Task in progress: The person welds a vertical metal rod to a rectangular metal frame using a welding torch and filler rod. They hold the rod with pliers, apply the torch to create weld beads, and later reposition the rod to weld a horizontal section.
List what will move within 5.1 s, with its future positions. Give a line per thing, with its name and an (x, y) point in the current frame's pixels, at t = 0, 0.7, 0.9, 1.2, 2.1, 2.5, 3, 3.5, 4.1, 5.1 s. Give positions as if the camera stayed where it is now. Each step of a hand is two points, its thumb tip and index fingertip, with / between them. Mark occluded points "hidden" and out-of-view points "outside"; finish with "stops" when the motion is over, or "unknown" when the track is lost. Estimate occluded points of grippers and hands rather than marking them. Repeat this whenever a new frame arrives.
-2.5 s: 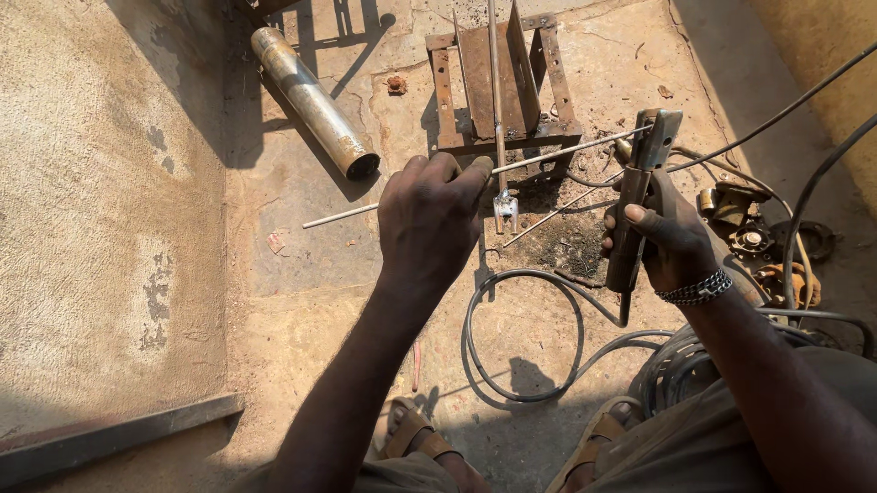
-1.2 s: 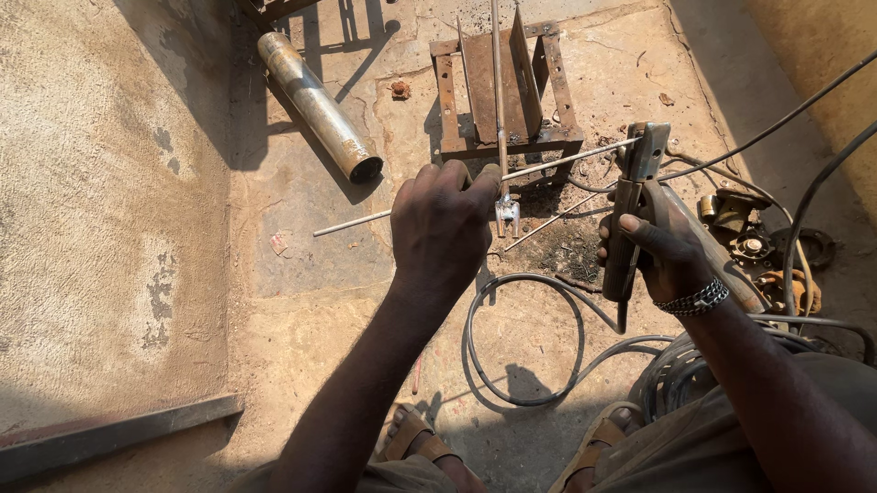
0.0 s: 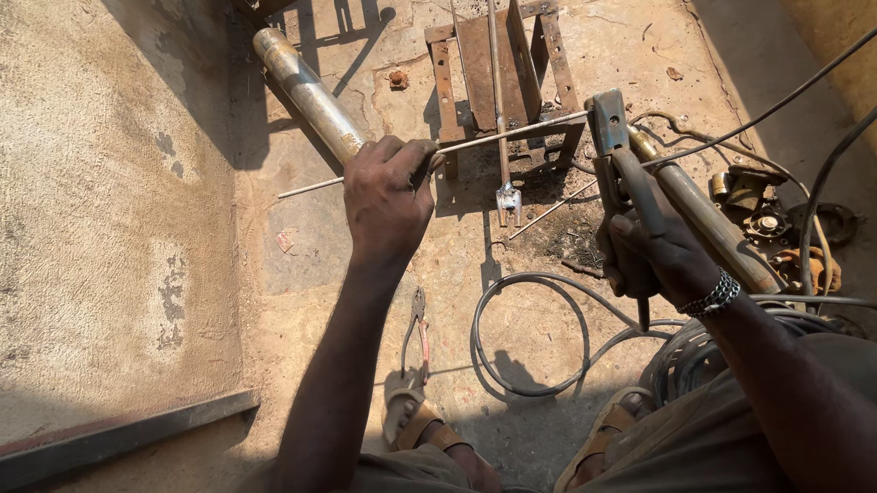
welding electrode holder: (623, 192) (673, 104) (649, 97) (637, 104) (670, 70) (689, 59) (662, 65) (682, 71) (814, 92) hidden
thin welding electrode: (438, 152) (581, 43) (576, 52) (563, 67) (579, 35) (609, 63) (595, 58) (602, 62) (610, 40) hidden
left hand: (436, 167)/(433, 149) (405, 161)/(378, 102) (318, 200)/(290, 157) (295, 318)/(280, 289) (288, 276)/(279, 248) (319, 365)/(315, 341) unknown
right hand: (621, 227)/(605, 237) (645, 157)/(702, 91) (623, 145)/(678, 77) (618, 150)/(671, 81) (643, 124)/(704, 46) (670, 107)/(734, 16) (642, 119)/(696, 39) (662, 127)/(713, 58) (786, 137)/(854, 73) (799, 220)/(782, 230)

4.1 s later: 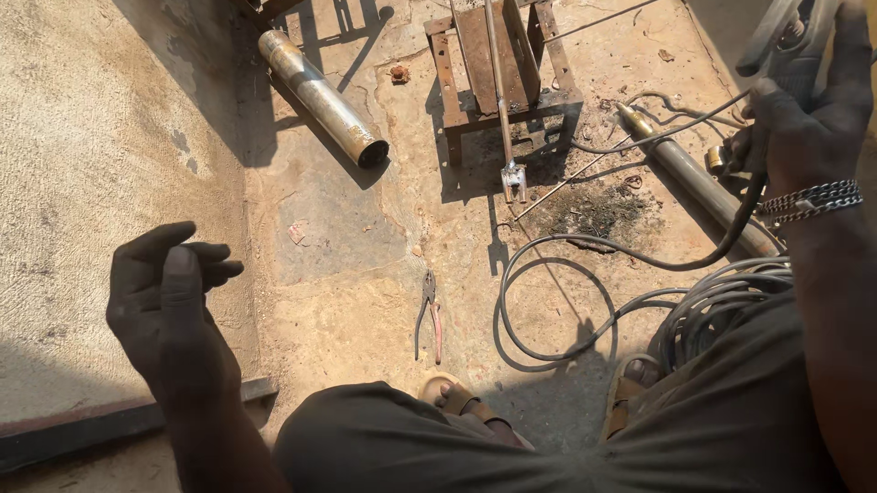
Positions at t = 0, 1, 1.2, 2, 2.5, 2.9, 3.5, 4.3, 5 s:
welding electrode holder: (792, 58) hidden hidden (805, 229) (805, 209) (806, 192) (794, 129) (778, 182) (769, 149)
thin welding electrode: (600, 21) hidden hidden (703, 20) (732, 69) (694, 86) (702, 27) hidden hidden
long metal rod with forked end: (496, 68) (496, 68) (496, 68) (496, 68) (485, 62) (483, 57) (504, 76) (356, 30) (323, 74)
left hand: (183, 264)/(187, 243) (455, 336)/(449, 301) (453, 336)/(446, 302) (480, 102)/(471, 79) (477, 85)/(474, 77) (477, 86)/(469, 80) (498, 108)/(497, 107) (331, 32)/(332, 36) (324, 79)/(305, 76)
right hand: (769, 101)/(827, 37) (788, 185)/(773, 196) (789, 189)/(775, 199) (833, 197)/(819, 203) (836, 230)/(817, 230) (777, 231)/(756, 212) (800, 143)/(783, 142) (791, 156)/(780, 162) (781, 131)/(757, 151)

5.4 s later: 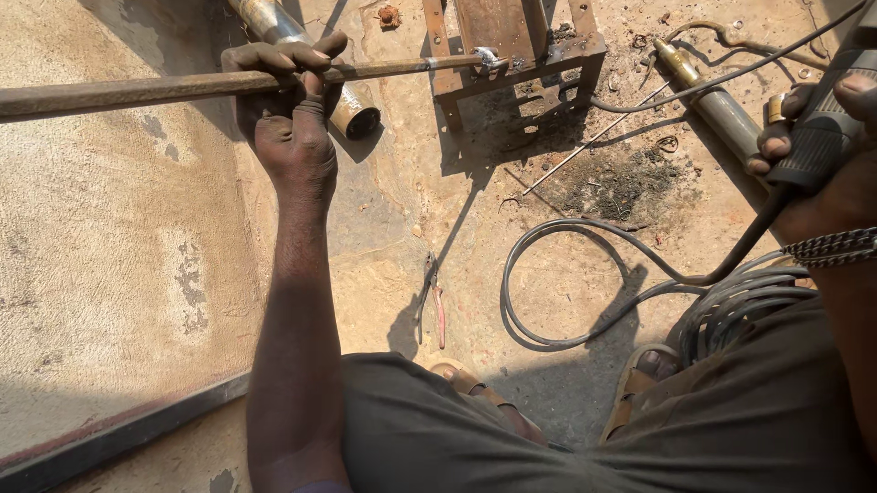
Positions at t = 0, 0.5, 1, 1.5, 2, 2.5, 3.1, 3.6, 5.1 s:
welding electrode holder: (833, 116) (807, 116) (809, 96) (825, 81) (823, 61) (815, 59) (832, 68) (811, 49) (763, 52)
long metal rod with forked end: (260, 81) (269, 94) (230, 87) (232, 111) (230, 112) (225, 131) (221, 120) (218, 108) (253, 129)
left hand: (319, 72)/(289, 65) (276, 88)/(237, 70) (216, 81)/(182, 72) (204, 110)/(188, 107) (232, 102)/(215, 101) (234, 118)/(227, 114) (249, 102)/(242, 101) (235, 85)/(215, 93) (255, 117)/(236, 120)
right hand: (841, 102)/(805, 126) (800, 118)/(775, 135) (791, 107)/(785, 99) (804, 101)/(807, 83) (785, 96)/(805, 52) (799, 78)/(790, 76) (815, 83)/(802, 89) (758, 101)/(865, 13) (721, 112)/(807, 17)

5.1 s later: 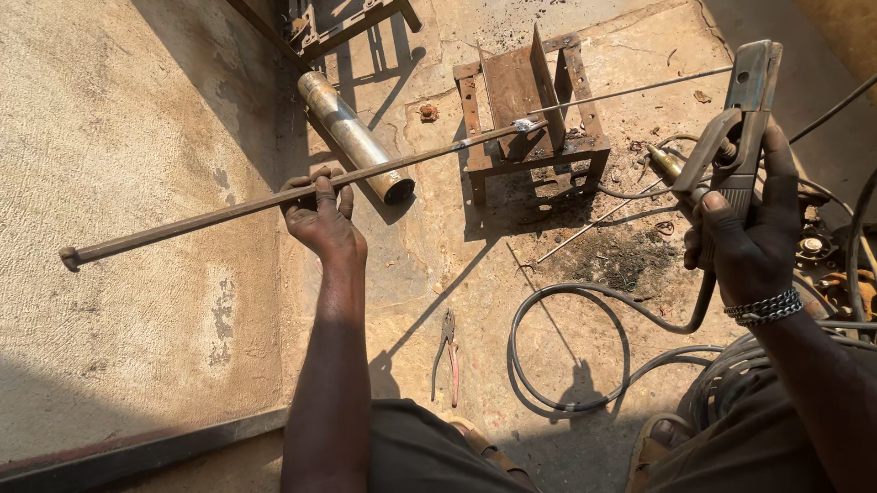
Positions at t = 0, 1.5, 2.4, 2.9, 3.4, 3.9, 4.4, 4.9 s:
welding electrode holder: (737, 157) (748, 152) (754, 157) (763, 158) (686, 202) (638, 276) (639, 269) (637, 267)
thin welding electrode: (630, 90) (645, 90) (646, 93) (656, 91) (573, 168) (551, 225) (552, 245) (553, 243)
long metal rod with forked end: (322, 186) (367, 192) (367, 193) (366, 192) (366, 192) (359, 193) (348, 199) (355, 199)
left hand: (324, 178)/(309, 179) (346, 201)/(328, 199) (352, 204)/(328, 198) (350, 203)/(327, 200) (350, 203)/(330, 198) (348, 202)/(335, 194) (355, 199)/(344, 191) (327, 203)/(325, 196)
right hand: (710, 199)/(766, 136) (728, 191)/(778, 133) (739, 190)/(782, 136) (739, 191)/(787, 137) (676, 224)/(688, 194) (638, 257)/(634, 264) (640, 255)/(636, 262) (662, 227)/(711, 206)

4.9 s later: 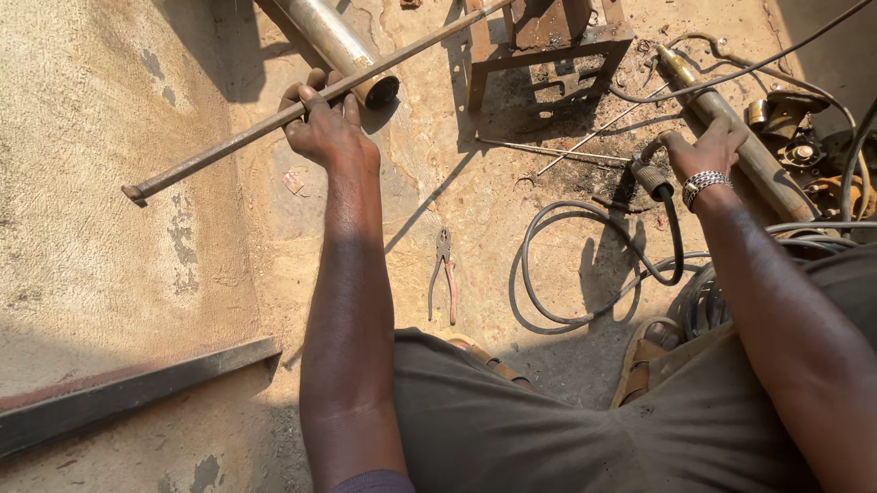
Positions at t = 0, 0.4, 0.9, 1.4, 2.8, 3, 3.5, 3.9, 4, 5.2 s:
long metal rod with forked end: (336, 89) (292, 29) (303, 59) (286, 60) (279, 44) (281, 41) (290, 24) (296, 25) (298, 23) outside
red-handled pliers: (443, 271) (443, 271) (443, 271) (443, 271) (441, 270) (444, 252) (459, 117) (448, 92) (445, 94) (414, 43)
left hand: (302, 92)/(298, 84) (231, 13)/(223, 20) (220, 45)/(201, 54) (202, 44)/(186, 54) (314, 27)/(293, 23) (314, 24)/(292, 20) (328, 11)/(310, 2) (334, 13)/(314, 2) (329, 10)/outside (439, 123)/(370, 59)
right hand: (665, 133)/(713, 111) (668, 121)/(705, 85) (636, 117)/(662, 84) (630, 117)/(651, 85) (446, 302)/(464, 279) (447, 277)/(455, 279) (477, 196)/(451, 168) (467, 162)/(444, 133) (458, 157)/(440, 130) (437, 56)/(417, 43)

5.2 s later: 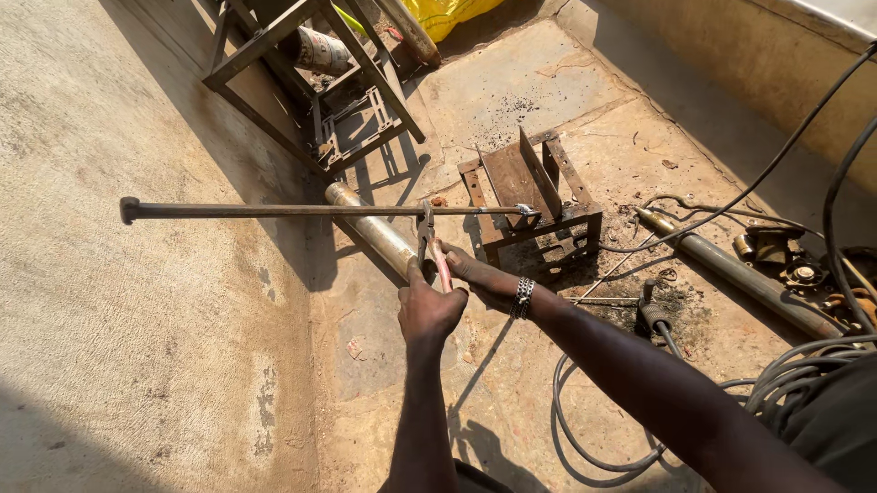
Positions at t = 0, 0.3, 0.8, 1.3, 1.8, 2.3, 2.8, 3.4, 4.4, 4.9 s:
welding electrode holder: (652, 311) (652, 311) (650, 323) (651, 319) (738, 219) (675, 212) (660, 222) (647, 221) (662, 217) (657, 217)
thin welding electrode: (589, 300) (589, 300) (571, 301) (570, 297) (628, 165) (590, 177) (578, 187) (568, 188) (578, 186) (575, 187)
long metal rod with forked end: (343, 211) (329, 220) (336, 225) (332, 223) (332, 230) (338, 245) (330, 248) (338, 245) stops
red-handled pliers: (432, 249) (424, 252) (420, 257) (419, 253) (414, 258) (422, 262) (414, 261) (411, 258) stops
left hand: (459, 297)/(407, 259) (457, 300)/(406, 261) (449, 300)/(403, 266) (446, 297)/(404, 264) (444, 293)/(406, 267) (451, 310)/(404, 283) (438, 303)/(395, 281) (437, 300)/(401, 276) stops
right hand: (450, 253)/(440, 243) (621, 256)/(661, 232) (642, 317)/(639, 342) (641, 308)/(642, 312) (706, 276)/(747, 238) (667, 281)/(700, 219) (655, 288)/(681, 228) (642, 283)/(663, 223) (653, 278)/(680, 219) (650, 280)/(675, 222)

